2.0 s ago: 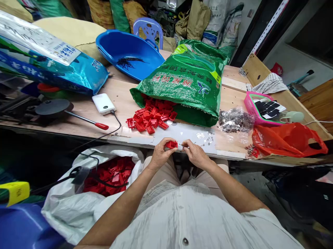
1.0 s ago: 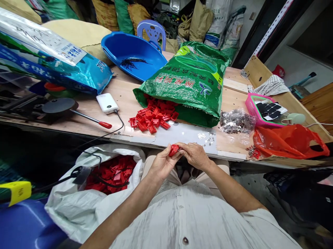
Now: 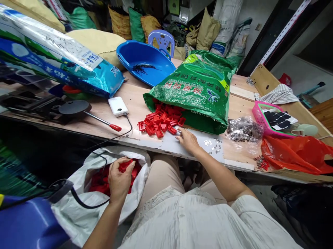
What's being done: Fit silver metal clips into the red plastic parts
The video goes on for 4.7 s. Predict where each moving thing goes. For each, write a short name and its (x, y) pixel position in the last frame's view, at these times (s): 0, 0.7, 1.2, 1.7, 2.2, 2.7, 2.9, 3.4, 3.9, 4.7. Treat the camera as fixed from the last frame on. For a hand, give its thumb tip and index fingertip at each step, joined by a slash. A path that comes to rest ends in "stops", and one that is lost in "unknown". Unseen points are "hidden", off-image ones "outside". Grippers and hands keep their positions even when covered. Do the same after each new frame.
red plastic part: (172, 130) (179, 154) (188, 160) (182, 167) (181, 163) (182, 154) (185, 153) (191, 149) (200, 151) (188, 144)
small yellow-handled screwdriver: (180, 133) (187, 156) (210, 140) (209, 139) (209, 140) (210, 140) (208, 141) (211, 139) (212, 139) (218, 145)
left hand: (135, 161)/(130, 161) (182, 156)/(180, 148) (189, 161)/(185, 152) (188, 169)/(187, 158) (184, 164)/(186, 150) (187, 159)/(181, 147) (189, 157)/(185, 147) (195, 149)/(195, 143) (203, 144)/(200, 147) (194, 142)/(189, 140)
right hand: (177, 137)/(177, 130) (185, 160)/(181, 158) (209, 142)/(207, 141) (208, 141)/(207, 140) (207, 141)/(207, 140) (207, 140)/(207, 141) (206, 141)/(205, 142) (207, 140)/(206, 142) (208, 140)/(208, 141) (214, 144)/(213, 146)

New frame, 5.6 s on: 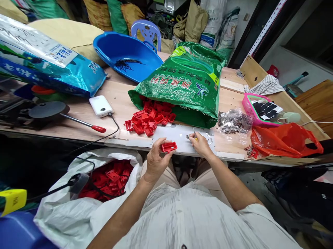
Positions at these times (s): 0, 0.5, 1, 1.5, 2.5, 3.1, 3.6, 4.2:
red plastic part: (169, 147) (171, 147) (174, 149) (177, 153) (178, 157) (177, 156) (177, 155) (177, 152)
small yellow-handled screwdriver: (195, 135) (198, 138) (188, 146) (187, 145) hidden (191, 135) (196, 136) (186, 149)
left hand: (174, 151)/(165, 139) (176, 150)/(169, 138) (178, 153)/(175, 144) (174, 151)/(179, 141) (177, 153)/(184, 149) (175, 154)/(180, 147) stops
right hand: (189, 138)/(190, 139) (192, 137)/(193, 139) (183, 149)/(184, 151) (185, 147)/(181, 148) (184, 153)/(178, 154) (190, 137)/(190, 135) (193, 138)/(191, 138) (181, 152)/(181, 153)

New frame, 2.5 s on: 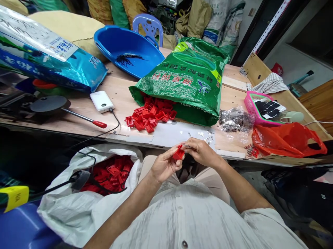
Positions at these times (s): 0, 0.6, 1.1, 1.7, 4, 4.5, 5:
small yellow-handled screwdriver: hidden (192, 133) (197, 133) (186, 146) hidden hidden (190, 150)
left hand: (177, 150)/(184, 146) (176, 151)/(180, 145) (174, 149)/(180, 143) (173, 146)/(180, 143) (183, 155)/(179, 149) (185, 156)/(182, 149) (186, 157)/(182, 149)
right hand: (185, 150)/(179, 151) (190, 134)/(190, 133) (193, 135)/(192, 136) (181, 149)/(181, 150) unknown

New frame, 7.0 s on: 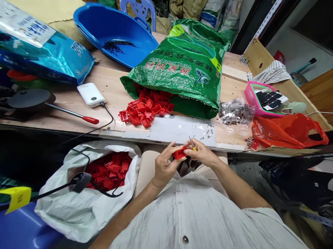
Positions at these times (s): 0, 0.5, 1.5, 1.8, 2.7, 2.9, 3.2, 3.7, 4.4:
red plastic part: (180, 154) (176, 154) (166, 141) (170, 141) (171, 140) (168, 136) (169, 136) (169, 137) (167, 139)
small yellow-handled screwdriver: (193, 146) (190, 148) (184, 130) (182, 142) (184, 136) (179, 136) (178, 139) (176, 139) (181, 139)
left hand: (185, 157)/(184, 149) (179, 159)/(177, 151) (165, 142)/(163, 131) (170, 143)/(168, 132) (175, 145)/(171, 135) (173, 141)/(169, 132) (174, 140)/(174, 132) (173, 140)/(174, 133) (173, 142)/(169, 135)
right hand: (184, 151)/(186, 148) (183, 156)/(185, 149) (177, 133)/(178, 134) (178, 144)/(179, 147) (183, 140)/(178, 137) (181, 140)/(175, 136) (180, 141)/(176, 140) (179, 141)/(175, 141) (182, 143)/(177, 138)

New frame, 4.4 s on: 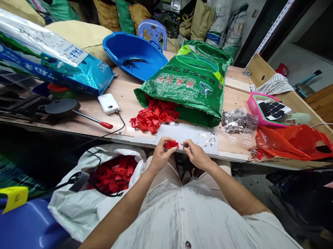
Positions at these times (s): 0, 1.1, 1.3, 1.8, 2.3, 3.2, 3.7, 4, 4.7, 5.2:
red plastic part: (172, 145) (172, 152) (150, 154) hidden hidden hidden hidden hidden hidden hidden
red plastic part: hidden hidden hidden (175, 116) (174, 148) (178, 150) (179, 150) (180, 151) (180, 154) (182, 155)
small yellow-handled screwdriver: (184, 145) (179, 139) (178, 138) (180, 143) (182, 148) (196, 131) (189, 147) (189, 148) (192, 151) (195, 148)
left hand: (176, 147)/(173, 141) (168, 148)/(169, 151) (150, 151)/(149, 155) (143, 158)/(137, 152) (175, 152)/(177, 144) (181, 154)/(176, 147) (182, 155)/(180, 146) (182, 155)/(181, 147) (182, 158)/(182, 149) (185, 159)/(185, 151)
right hand: (185, 149)/(180, 144) (178, 148)/(172, 149) (177, 140)/(174, 138) (175, 122)/(175, 120) (175, 151)/(175, 153) (194, 133)/(194, 132) (185, 148)/(185, 149) (188, 149)/(185, 150) (188, 152)/(185, 153) (187, 154)/(191, 152)

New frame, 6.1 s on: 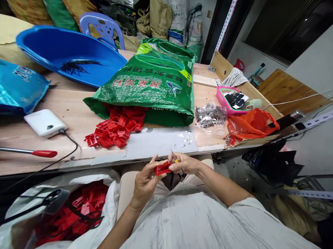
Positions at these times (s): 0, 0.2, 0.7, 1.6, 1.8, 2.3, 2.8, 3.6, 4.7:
red plastic part: (163, 168) (162, 165) stops
small yellow-handled screwdriver: (175, 158) (176, 157) (203, 130) (198, 129) hidden hidden hidden hidden hidden
left hand: (164, 173)/(162, 165) (163, 170)/(159, 162) (160, 164)/(155, 158) (161, 166)/(157, 159) stops
right hand: (170, 171)/(171, 162) (168, 167)/(169, 160) (202, 132)/(200, 132) (198, 131)/(196, 130) (211, 125)/(209, 125) (208, 128)/(206, 126) (213, 126)/(211, 127) (211, 130)/(210, 129) (206, 130)/(205, 130)

